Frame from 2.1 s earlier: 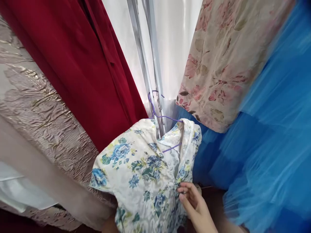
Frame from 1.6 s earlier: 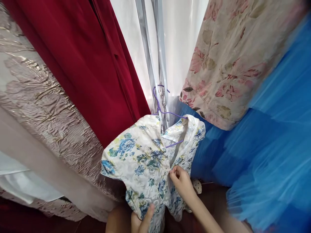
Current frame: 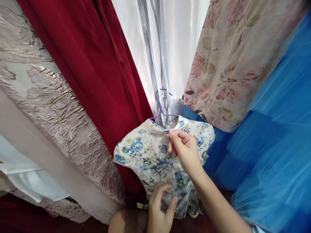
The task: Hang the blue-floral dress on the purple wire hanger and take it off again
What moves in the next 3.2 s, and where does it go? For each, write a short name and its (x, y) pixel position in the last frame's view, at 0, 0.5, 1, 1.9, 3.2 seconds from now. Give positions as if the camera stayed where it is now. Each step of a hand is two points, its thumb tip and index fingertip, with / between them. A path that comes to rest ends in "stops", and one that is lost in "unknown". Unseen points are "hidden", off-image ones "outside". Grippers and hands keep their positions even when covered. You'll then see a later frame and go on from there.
white dress with blue floral print: (165, 165) (165, 165) (157, 158) (172, 188) (162, 197)
left hand: (173, 195)/(173, 191) (163, 132)/(164, 132) (112, 124)/(111, 124) (159, 172)/(160, 171) (105, 214)/(114, 216)
right hand: (169, 131)/(166, 139) (169, 135)/(170, 145) (170, 168)/(175, 179) (180, 199)/(181, 199) (170, 149)/(173, 154)

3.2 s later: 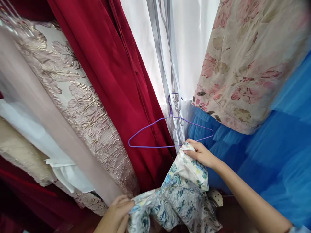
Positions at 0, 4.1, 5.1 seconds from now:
white dress with blue floral print: (177, 197) (186, 164) (185, 159)
right hand: (183, 150)/(186, 155) (197, 183)/(196, 177) (193, 185)/(196, 196)

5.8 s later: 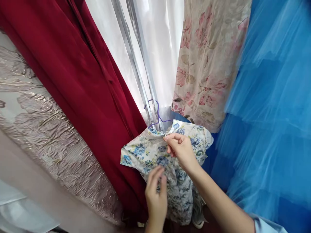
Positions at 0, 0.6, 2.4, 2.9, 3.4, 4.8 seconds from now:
white dress with blue floral print: (170, 165) (166, 156) (202, 193) (194, 207) (164, 198) (158, 190)
purple wire hanger: (160, 122) (160, 122) (160, 122) (160, 122) (160, 122) (166, 136)
left hand: (165, 178)/(166, 171) (143, 124)/(145, 125) (187, 191)/(189, 204) unknown
right hand: (164, 137)/(164, 142) (165, 150)/(168, 157) (193, 227)/(190, 210) (196, 206)/(207, 204) (173, 150)/(167, 135) (180, 170)/(162, 158)

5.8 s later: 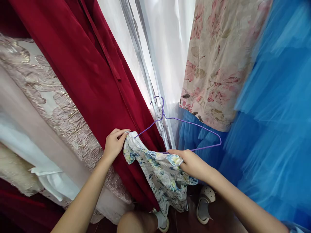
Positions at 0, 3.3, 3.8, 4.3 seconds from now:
white dress with blue floral print: (163, 175) hidden (154, 169) (156, 172)
purple wire hanger: (168, 131) hidden hidden (154, 123)

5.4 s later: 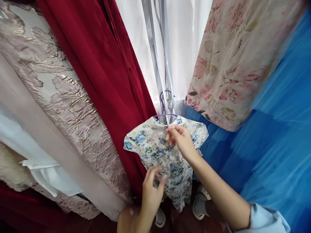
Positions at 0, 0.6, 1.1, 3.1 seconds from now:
white dress with blue floral print: (165, 159) (165, 153) (173, 158) (149, 169)
purple wire hanger: (165, 116) (165, 116) (165, 116) (164, 125)
left hand: (164, 174)/(163, 170) (151, 115)/(153, 116) (131, 153)/(133, 155) (115, 131)/(122, 132)
right hand: (168, 128)/(166, 131) (170, 145)/(173, 149) (169, 173)/(171, 177) (179, 149)/(186, 153)

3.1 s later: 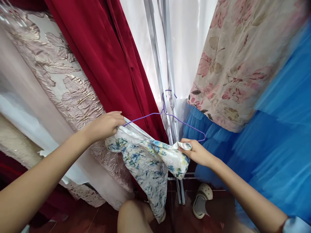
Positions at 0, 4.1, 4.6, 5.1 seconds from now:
white dress with blue floral print: (148, 165) (171, 162) (178, 154) (178, 156)
purple wire hanger: (164, 124) (176, 116) stops
left hand: (118, 128)/(125, 129) (155, 179)/(162, 178) (181, 179)/(182, 178) (189, 184)/(191, 190)
right hand: (179, 148)/(185, 152) (178, 164)/(179, 170) (180, 176)/(183, 188) (177, 127)/(178, 137)

